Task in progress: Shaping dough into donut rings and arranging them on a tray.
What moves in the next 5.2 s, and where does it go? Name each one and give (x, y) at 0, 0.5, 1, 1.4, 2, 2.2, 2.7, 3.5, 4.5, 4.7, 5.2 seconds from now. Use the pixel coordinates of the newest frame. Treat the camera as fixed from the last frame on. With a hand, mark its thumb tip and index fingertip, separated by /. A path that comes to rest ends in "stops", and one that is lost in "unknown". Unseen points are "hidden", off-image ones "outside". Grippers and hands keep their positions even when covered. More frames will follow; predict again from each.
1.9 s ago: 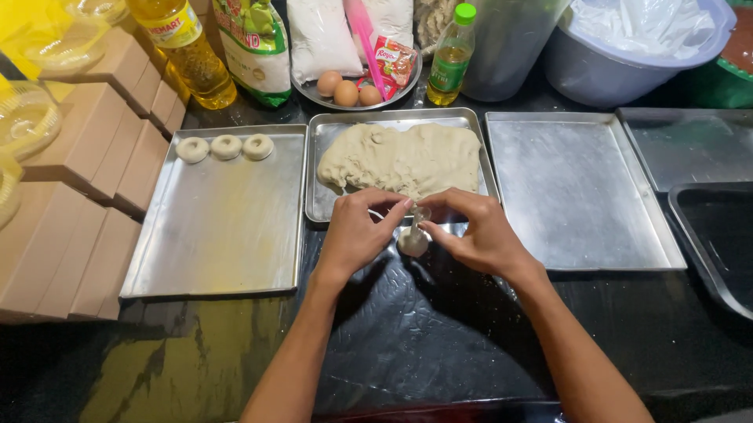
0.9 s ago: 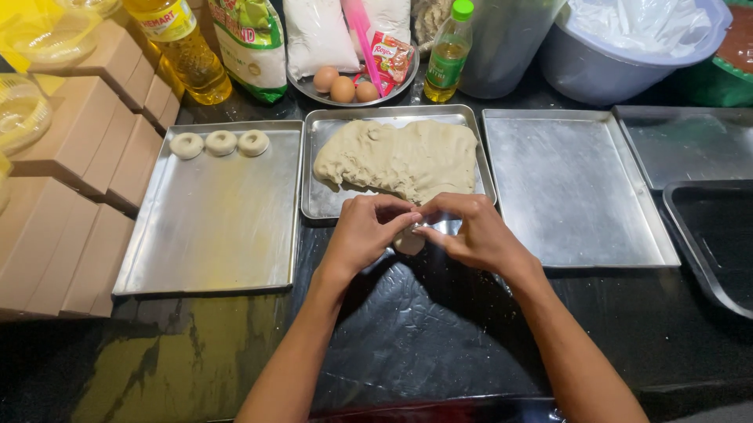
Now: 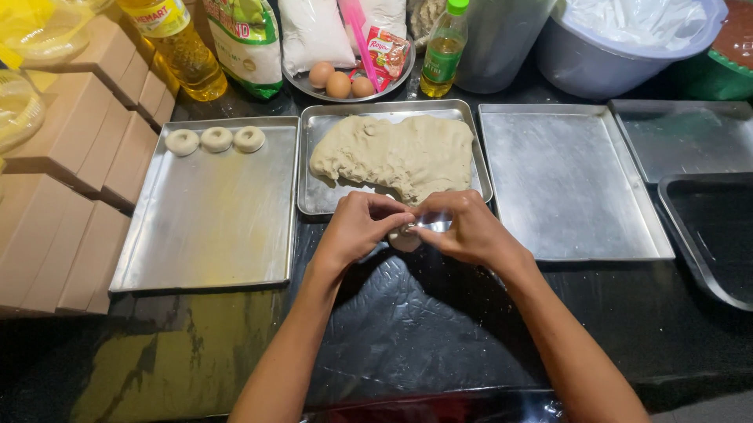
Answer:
small dough ring: (404, 239) (404, 239) (404, 239) (404, 239) (404, 239) (404, 239) (404, 239) (404, 239) (404, 239) (405, 236) (410, 209)
small metal hole cutter: (411, 224) (411, 224) (412, 225) (411, 223) (412, 222) (413, 221) (411, 222) (413, 219) (431, 237) (434, 234) (439, 226)
left hand: (409, 219)/(408, 211) (402, 201)/(403, 194) (392, 199)/(388, 197) (387, 206)/(379, 209) (392, 213)/(384, 221) (391, 213)/(384, 221) (392, 214)/(383, 223) (388, 212)/(381, 220) (385, 205)/(380, 215) (386, 205)/(380, 213) (374, 176)/(398, 219)
right hand: (417, 228)/(415, 216) (414, 235)/(410, 214) (407, 236)/(412, 219) (406, 233)/(412, 216) (406, 234)/(408, 217) (402, 230)/(419, 216) (402, 234)/(407, 218) (404, 229)/(421, 214) (409, 255)/(416, 233) (402, 262)/(413, 240) (413, 223)/(422, 212)

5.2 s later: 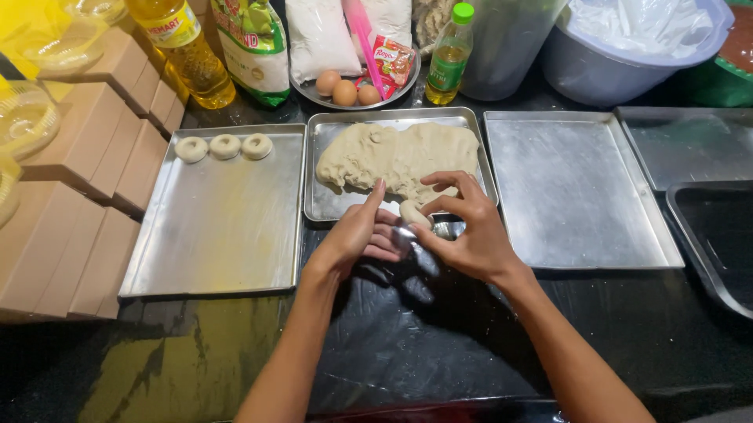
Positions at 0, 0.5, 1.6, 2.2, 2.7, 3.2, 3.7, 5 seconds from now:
small dough ring: (414, 216) (402, 214) (399, 220) (398, 220) (399, 224) (402, 227) stops
left hand: (379, 183)/(402, 225) (387, 184)/(415, 201) (391, 191)/(412, 201) (387, 186)/(409, 203) (394, 186)/(420, 206) (395, 186)/(420, 206) (394, 185)/(422, 206) (390, 183)/(424, 203)
right hand: (417, 230)/(426, 219) (399, 243)/(407, 219) (396, 246)/(406, 234) (417, 225)/(418, 196) (411, 224)/(408, 200) (410, 225)/(410, 202) (412, 222)/(401, 204) (403, 260)/(393, 206)

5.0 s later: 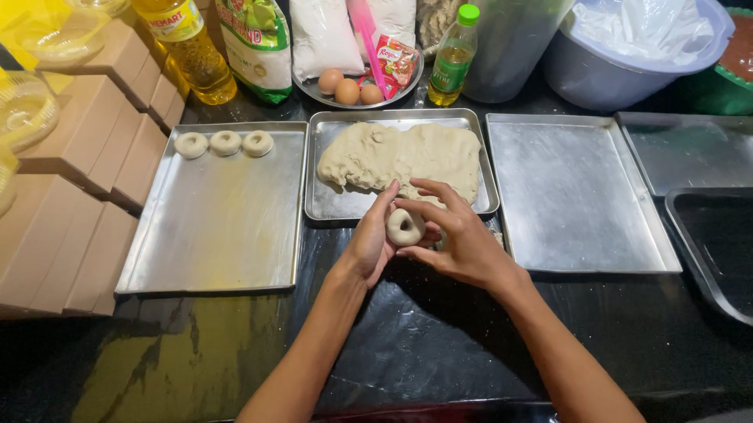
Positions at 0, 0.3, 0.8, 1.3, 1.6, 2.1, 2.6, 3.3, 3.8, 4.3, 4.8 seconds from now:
small dough ring: (405, 227) (406, 227) (406, 227) (401, 221) (399, 221) (399, 221) (396, 219) (398, 223) (411, 207) stops
right hand: (403, 259)/(395, 205) (407, 253)/(396, 204) (407, 253)/(394, 204) (398, 248)/(407, 227) (396, 245)/(404, 227) (396, 247)/(404, 229) (400, 243)/(405, 228) (404, 228)/(406, 204) (427, 202)/(430, 184) (426, 205)/(424, 189) (434, 204)/(428, 189)

